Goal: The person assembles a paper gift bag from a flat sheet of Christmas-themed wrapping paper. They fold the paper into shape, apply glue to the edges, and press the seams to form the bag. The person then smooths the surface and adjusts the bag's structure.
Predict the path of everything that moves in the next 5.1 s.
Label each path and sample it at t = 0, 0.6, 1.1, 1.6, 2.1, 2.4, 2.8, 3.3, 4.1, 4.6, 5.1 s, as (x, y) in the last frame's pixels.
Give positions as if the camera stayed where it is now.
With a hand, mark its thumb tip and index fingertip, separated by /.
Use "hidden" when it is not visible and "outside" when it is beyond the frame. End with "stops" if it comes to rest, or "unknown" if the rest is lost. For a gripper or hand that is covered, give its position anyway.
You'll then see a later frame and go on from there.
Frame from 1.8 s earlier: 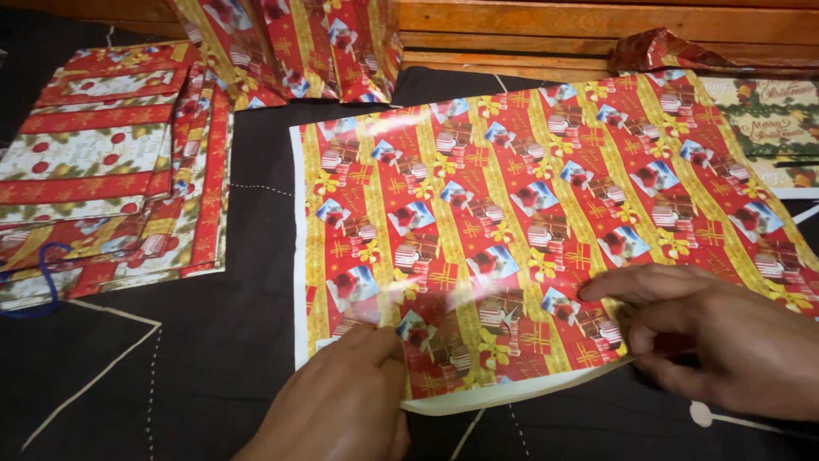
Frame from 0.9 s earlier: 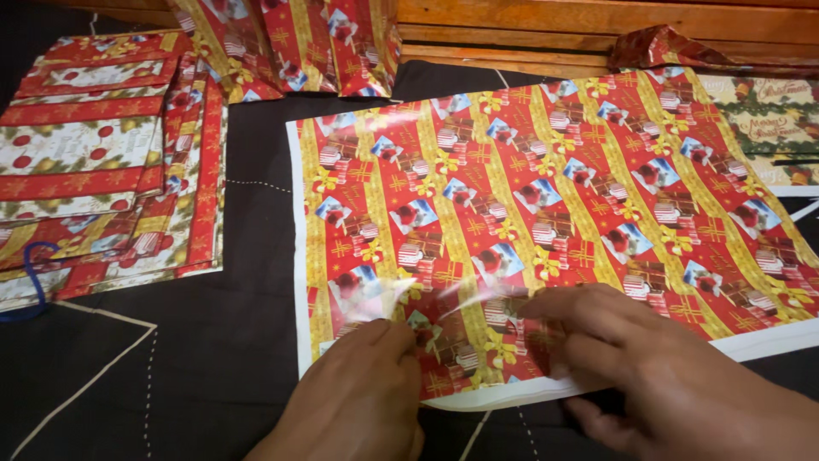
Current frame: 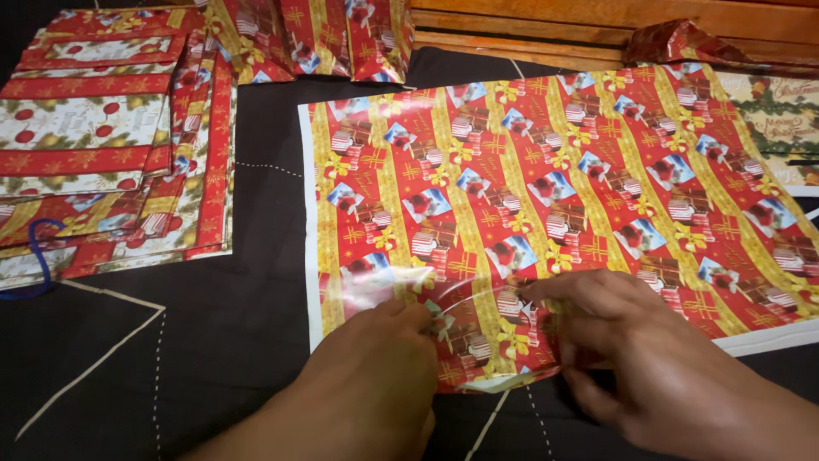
left hand: (422, 407)/(411, 390) (408, 394)/(409, 387) (422, 390)/(419, 377) (441, 377)/(443, 370) (436, 398)/(439, 370) (404, 396)/(418, 355) (346, 437)/(360, 355) (353, 416)/(361, 336) (357, 393)/(311, 296) (424, 385)/(432, 348) (410, 411)/(420, 382)
right hand: (574, 376)/(569, 368) (567, 359)/(569, 356) (554, 347)/(548, 333) (557, 387)/(507, 345) (545, 418)/(504, 376) (549, 410)/(507, 373) (534, 415)/(502, 377) (541, 416)/(504, 371) (519, 445)/(467, 389) (511, 445)/(459, 389) (504, 454)/(445, 384)

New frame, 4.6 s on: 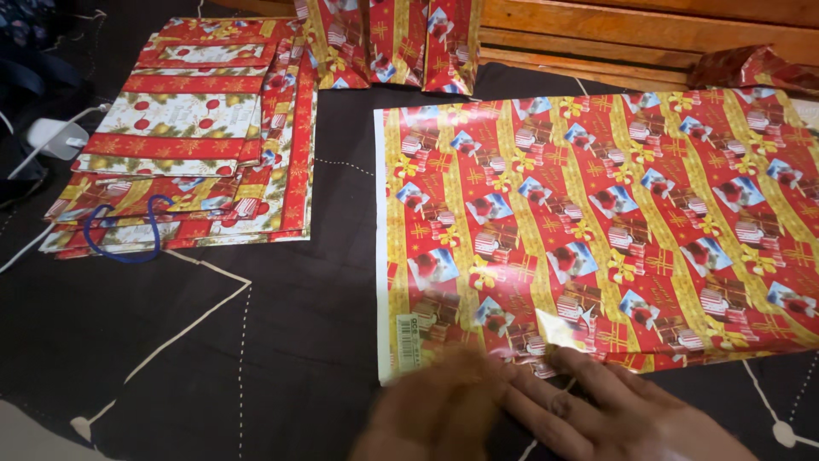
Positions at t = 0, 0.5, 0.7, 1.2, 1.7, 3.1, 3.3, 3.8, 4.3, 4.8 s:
red and gold Christmas wrapping paper sheet: (601, 227) (601, 223) (599, 222) (603, 220) (604, 210) (574, 226) (572, 226) (569, 225) (564, 225) (556, 227)
left hand: (479, 383)/(489, 348) (468, 404)/(479, 378) (436, 417)/(440, 379) (429, 401)/(419, 339) (504, 343)/(555, 256) (703, 376)/(776, 251) (726, 385)/(773, 235) (726, 387)/(740, 230) (757, 345)/(766, 235) (801, 361)/outside
right hand: (569, 452)/(518, 389) (563, 458)/(508, 381) (569, 455)/(515, 379) (617, 414)/(567, 337) (735, 371)/(701, 231) outside outside outside outside outside

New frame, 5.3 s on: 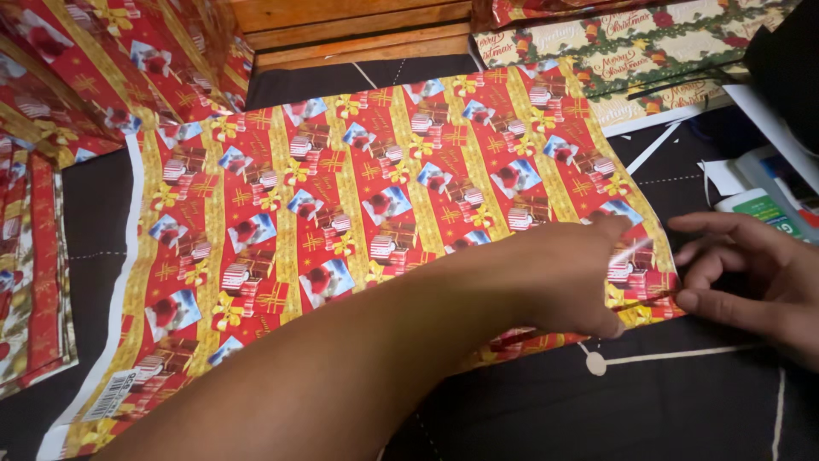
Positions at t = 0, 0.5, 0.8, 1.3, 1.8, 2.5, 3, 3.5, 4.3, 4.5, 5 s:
left hand: (620, 330)/(616, 229) (483, 416)/(508, 273) (487, 379)/(494, 256) (473, 383)/(456, 247) (461, 373)/(455, 245) (430, 399)/(447, 349) outside/(463, 425) outside/(458, 413) (435, 449)/(428, 424) (433, 446)/(424, 425) outside/(492, 434)
right hand: (687, 303)/(682, 234) (620, 382)/(590, 277) (537, 396)/(490, 312) (532, 382)/(481, 282) (522, 370)/(486, 288) (518, 368)/(477, 276) (524, 364)/(483, 269) (517, 365)/(479, 271) (493, 458)/(458, 385) outside/(469, 367) (610, 404)/(602, 273)

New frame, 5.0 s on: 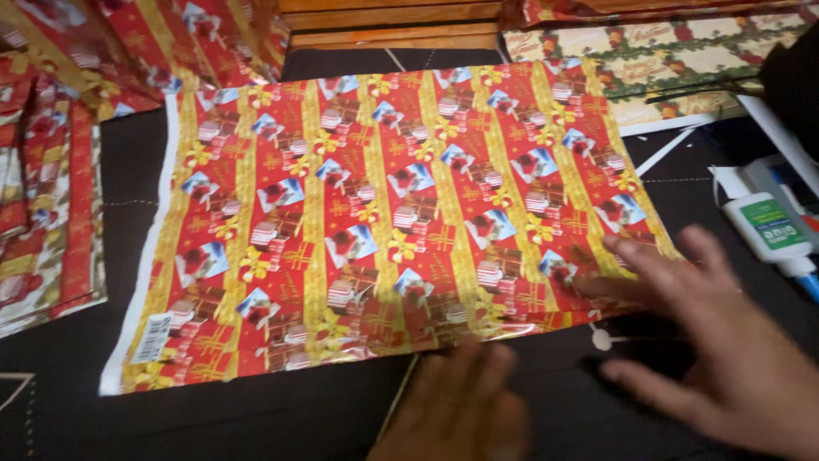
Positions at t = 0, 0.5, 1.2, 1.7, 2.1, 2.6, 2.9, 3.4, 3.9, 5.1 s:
left hand: (513, 426)/(501, 396) (577, 405)/(568, 375) (574, 407)/(576, 365) (574, 393)/(568, 351) (577, 391)/(560, 367) (569, 393)/(551, 372) (569, 394)/(553, 369) (521, 373)/(519, 343) (478, 393)/(478, 341) (247, 451)/(119, 355)
right hand: (616, 373)/(621, 246) (637, 328)/(593, 214) (622, 308)/(593, 209) (598, 405)/(596, 321) (621, 401)/(589, 328) (638, 446)/(632, 282) (663, 377)/(693, 236) (644, 443)/(661, 281) (563, 437)/(541, 300) (549, 423)/(532, 280)

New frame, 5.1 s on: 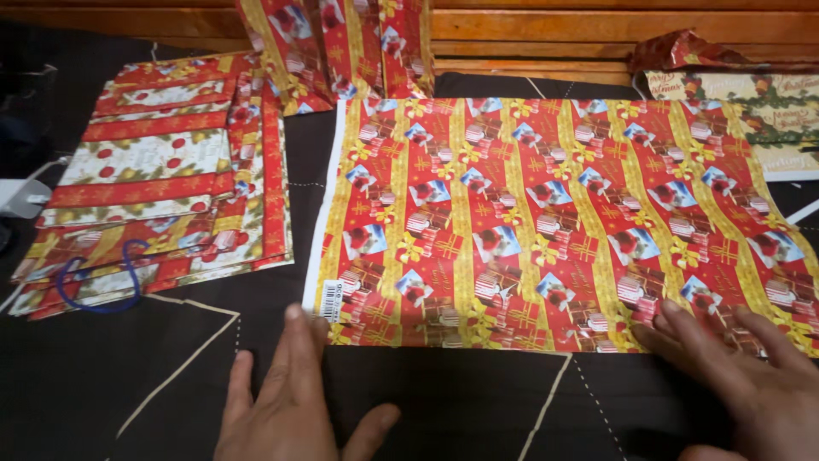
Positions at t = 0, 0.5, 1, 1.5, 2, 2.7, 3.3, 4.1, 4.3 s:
red and gold Christmas wrapping paper sheet: (544, 215) (538, 207) (524, 212) stops
left hand: (384, 411)/(296, 303) (484, 427)/(419, 302) (390, 382)/(315, 278) (498, 305)/(538, 299) (575, 158)/(565, 160) (507, 123)/(505, 170) (501, 119)/(518, 178) (519, 187)/(506, 192) (523, 217)/(530, 227)
right hand: (675, 456)/(674, 304) (591, 420)/(544, 312) (697, 418)/(682, 280) (788, 268)/(637, 284) (646, 161)/(632, 159) (603, 163)/(602, 161) (630, 156)/(617, 181) (651, 209)/(646, 222) (631, 227)/(621, 234)

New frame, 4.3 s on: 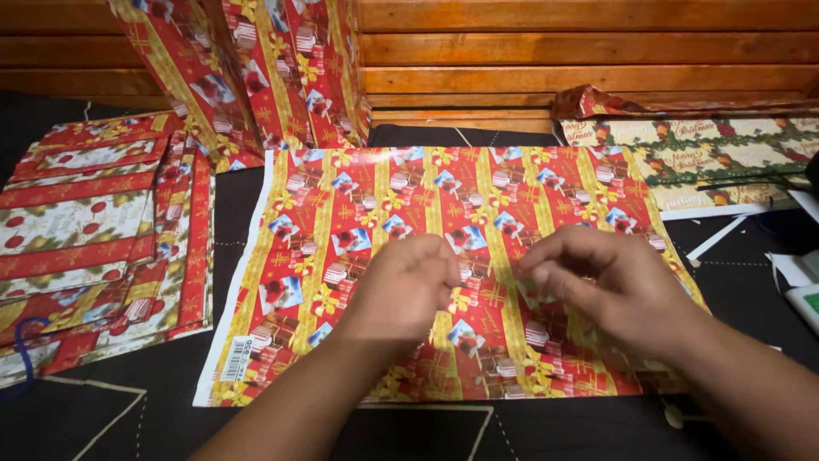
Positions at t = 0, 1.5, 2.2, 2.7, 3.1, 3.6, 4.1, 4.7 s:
left hand: (448, 272)/(455, 283) (450, 320)/(423, 369) (431, 428)/(372, 308) (314, 373)/(258, 277) (462, 351)/(448, 260) (415, 336)/(370, 262) (337, 345)/(287, 268) (442, 297)/(419, 237)
right hand: (552, 275)/(544, 282) (523, 316)/(521, 339) outside/(526, 308) (660, 349)/(659, 249) (472, 349)/(450, 250) (488, 375)/(478, 266) (616, 338)/(624, 259) (444, 297)/(453, 229)

